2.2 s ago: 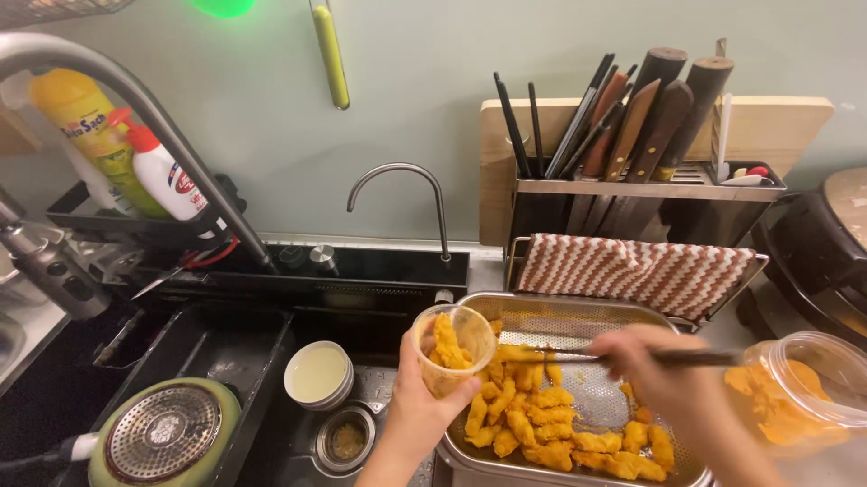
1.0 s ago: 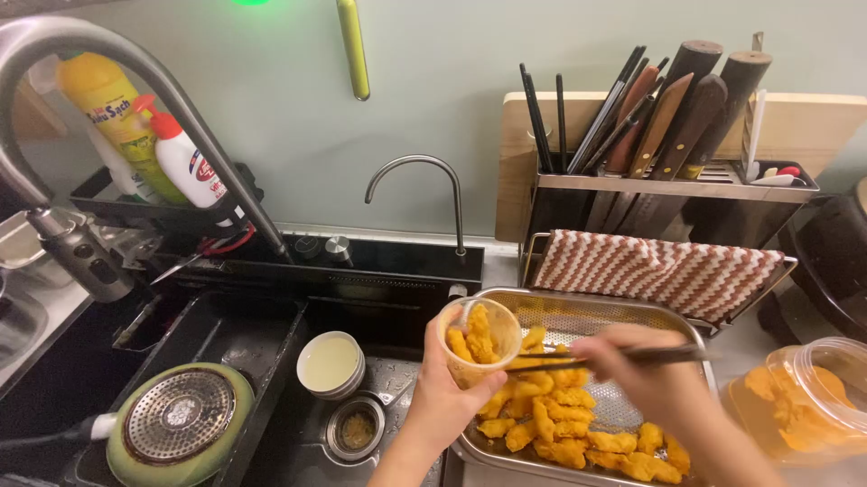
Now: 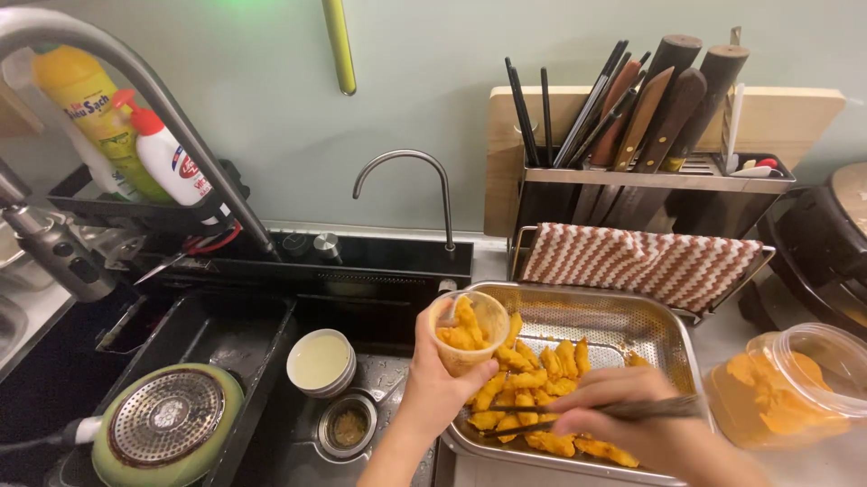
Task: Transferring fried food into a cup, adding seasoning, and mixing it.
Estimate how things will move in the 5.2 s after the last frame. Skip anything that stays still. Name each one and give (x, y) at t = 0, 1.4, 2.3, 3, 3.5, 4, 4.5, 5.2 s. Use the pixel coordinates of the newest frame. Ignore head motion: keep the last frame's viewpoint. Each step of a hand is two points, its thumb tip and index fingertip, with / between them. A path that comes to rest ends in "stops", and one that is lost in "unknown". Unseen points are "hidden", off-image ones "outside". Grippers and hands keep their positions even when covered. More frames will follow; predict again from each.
clear plastic cup of fried food: (469, 333) (486, 366) outside (824, 483) (826, 469) (819, 464) (795, 463) (816, 449)
small white plastic spoon: (829, 396) (829, 396) outside outside outside outside outside outside
left hand: (493, 363)/(451, 301) (517, 394)/(487, 321) outside/(810, 445) outside/(795, 433) outside/(804, 421) outside/(799, 420) outside/(768, 416) outside/(795, 407)
right hand: (567, 418)/(561, 404) (589, 485)/(572, 419) (837, 368)/(832, 356) outside outside outside (859, 367)/outside outside

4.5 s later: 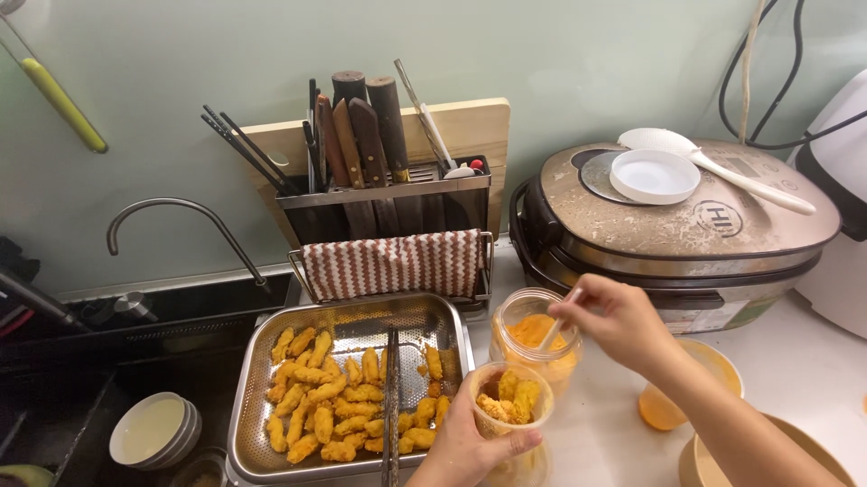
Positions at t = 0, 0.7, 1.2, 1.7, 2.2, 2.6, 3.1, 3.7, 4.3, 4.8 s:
clear plastic cup of fried food: (511, 405) (511, 389) (509, 387) (504, 392) (482, 388) (501, 393) (507, 395) (504, 395) (471, 408) (540, 454)
small white plastic spoon: (558, 323) (570, 337) (576, 336) (581, 296) (560, 322) (590, 311) (595, 309) (585, 295) (525, 347) (525, 347)
clear plastic cup lid: (519, 467) (519, 467) (519, 467) (519, 467) (519, 467) (519, 467) (519, 467) (519, 467) (508, 457) (632, 383)
left hand: (538, 436)/(505, 369) (541, 419)/(510, 357) (539, 415)/(508, 354) (528, 420)/(504, 359) (510, 408)/(485, 353) (533, 419)/(502, 356) (536, 423)/(505, 358) (532, 421)/(502, 354) (506, 439)/(466, 370) outside/(512, 410)
right hand: (554, 312)/(565, 316) (617, 305)/(612, 308) (614, 324)/(613, 320) (600, 286)/(606, 288) (567, 306)/(574, 311) (620, 290)/(620, 294) (635, 287)/(635, 292) (617, 281)/(618, 283) outside/(523, 484) (678, 391)/(671, 396)

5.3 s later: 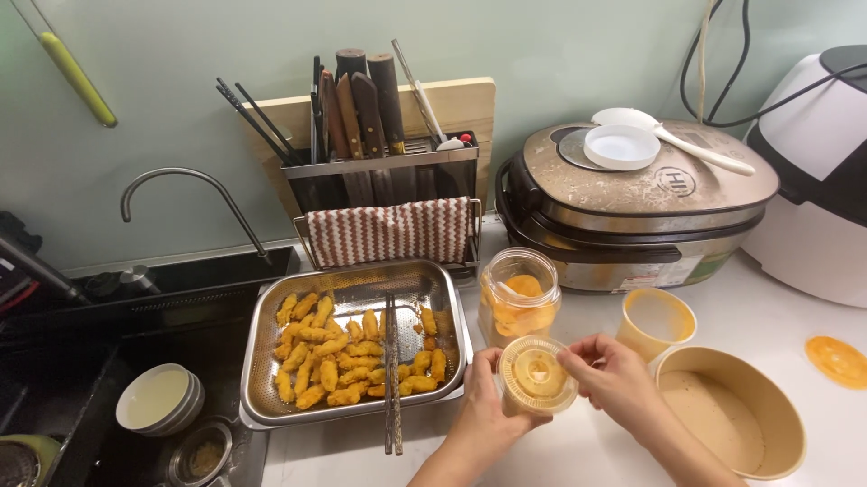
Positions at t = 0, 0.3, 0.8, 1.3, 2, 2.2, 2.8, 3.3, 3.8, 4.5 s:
clear plastic cup of fried food: (534, 386) (533, 391) (530, 387) (520, 372) (522, 370) (525, 374) (518, 372) (485, 384) (424, 349) (390, 317)
clear plastic cup lid: (538, 373) (538, 375) (535, 375) (521, 359) (524, 365) (528, 371) (521, 361) (491, 352) (441, 302) (412, 276)
left hand: (546, 417)/(501, 355) (520, 374)/(515, 360) (510, 359)/(514, 350) (498, 359)/(502, 360) (505, 336)/(511, 339) (506, 341)/(513, 345) (488, 344)/(498, 345) (448, 322)/(474, 344) (394, 321)/(447, 335) (312, 309)/(367, 295)
right hand: (566, 354)/(569, 356) (559, 352)/(555, 353) (549, 343)/(531, 350) (546, 339)/(533, 352) (542, 337)/(525, 345) (539, 335)/(523, 346) (551, 339)/(530, 346) (487, 394)/(488, 334) (448, 331)/(453, 279) (422, 298)/(425, 272)

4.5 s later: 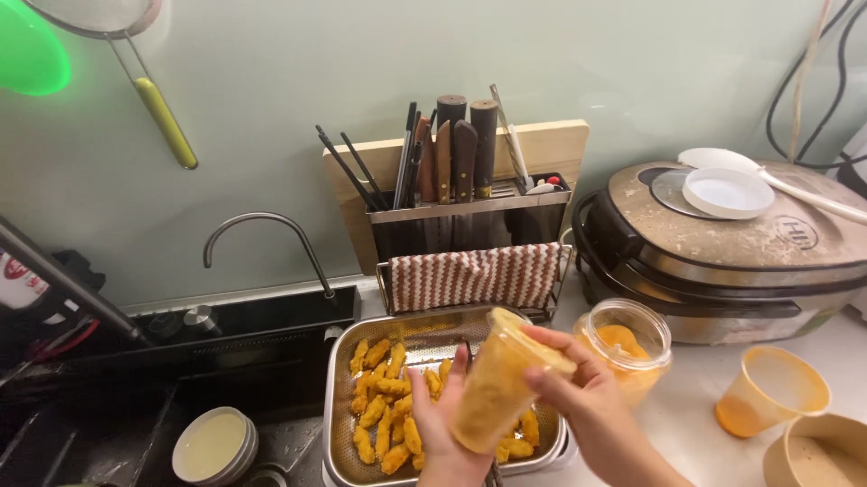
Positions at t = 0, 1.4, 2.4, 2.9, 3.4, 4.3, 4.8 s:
clear plastic cup of fried food: (503, 383) (520, 380) (566, 332) (566, 334) (547, 358) (550, 348) (520, 381)
clear plastic cup lid: (531, 340) (541, 335) (606, 295) (607, 296) (580, 314) (589, 311) (547, 339)
left hand: (405, 367)/(465, 353) (415, 370)/(469, 356) (422, 371)/(472, 362) (431, 374)/(476, 369) (437, 374)/(475, 373) (446, 370)/(481, 368) (474, 379)/(521, 394)
right hand: (544, 365)/(535, 331) (555, 353)/(546, 321) (598, 327)/(577, 301) (604, 328)/(582, 309) (581, 347)/(567, 322) (584, 338)/(575, 324) (577, 373)/(574, 298)

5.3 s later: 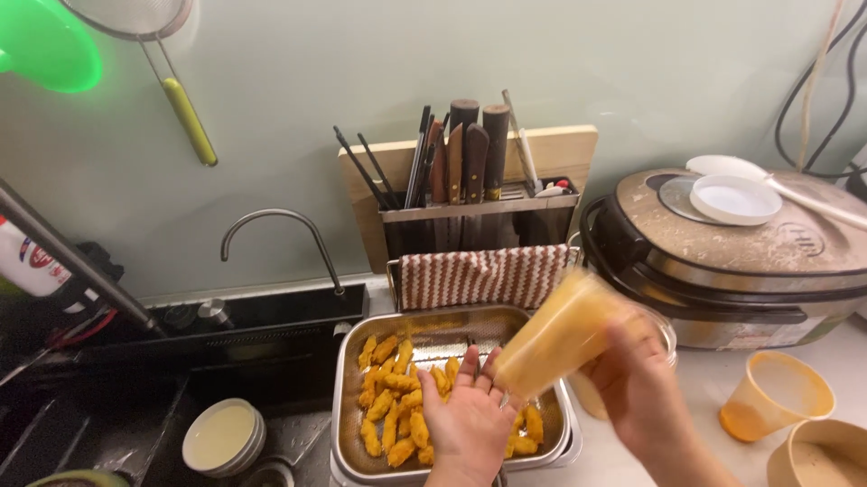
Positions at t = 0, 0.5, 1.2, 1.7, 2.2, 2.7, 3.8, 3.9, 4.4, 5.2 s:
clear plastic cup of fried food: (559, 335) (541, 356) (522, 386) (524, 379) (528, 376) (529, 374) (526, 378) (541, 361) (565, 331) (561, 357)
clear plastic cup lid: (603, 295) (571, 311) (545, 343) (548, 334) (553, 329) (561, 325) (552, 339) (570, 326) (611, 286) (603, 318)
left hand: (418, 367)/(480, 351) (418, 369)/(472, 357) (425, 367)/(472, 359) (430, 360)/(477, 354) (439, 359)/(483, 355) (437, 365)/(482, 358) (470, 362)/(492, 360) (487, 367)/(495, 360) (472, 360)/(545, 391) (427, 370)/(478, 362)
right hand: (594, 336)/(583, 307) (574, 344)/(566, 317) (558, 367)/(553, 336) (573, 346)/(565, 321) (584, 340)/(575, 316) (581, 343)/(572, 322) (561, 356)/(557, 330) (566, 346)/(559, 322) (608, 335)/(593, 297) (598, 354)/(579, 328)

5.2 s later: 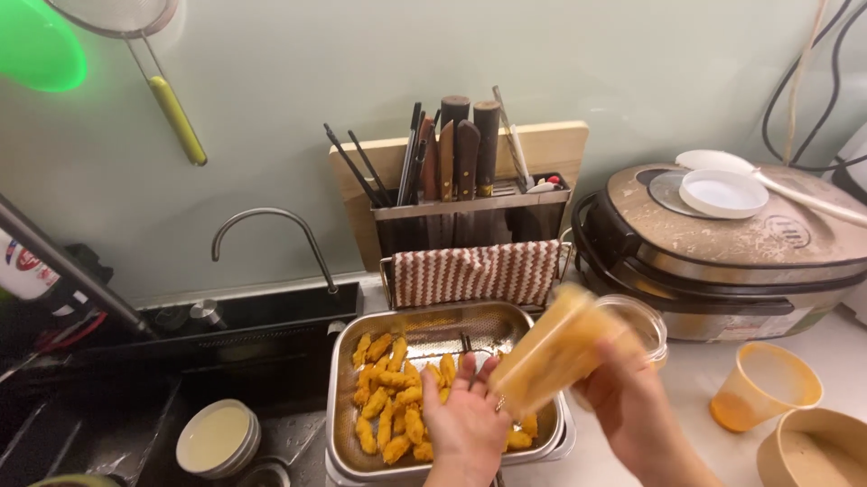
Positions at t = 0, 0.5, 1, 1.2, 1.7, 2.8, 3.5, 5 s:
clear plastic cup of fried food: (557, 352) (550, 359) (541, 368) (525, 377) (522, 378) (533, 378) (561, 349) (528, 382)
clear plastic cup lid: (597, 313) (587, 317) (571, 330) (551, 341) (549, 335) (559, 340) (598, 306) (556, 338)
left hand: (424, 367)/(474, 358) (429, 369)/(477, 365) (430, 369)/(478, 360) (423, 370)/(479, 357) (425, 368)/(479, 358) (461, 361)/(489, 361) (485, 352)/(551, 381) (421, 368)/(480, 353)
right hand: (593, 347)/(574, 322) (584, 352)/(573, 325) (578, 359)/(570, 325) (566, 359)/(558, 328) (580, 345)/(566, 324) (569, 359)/(564, 328) (614, 333)/(599, 297) (579, 348)/(569, 327)

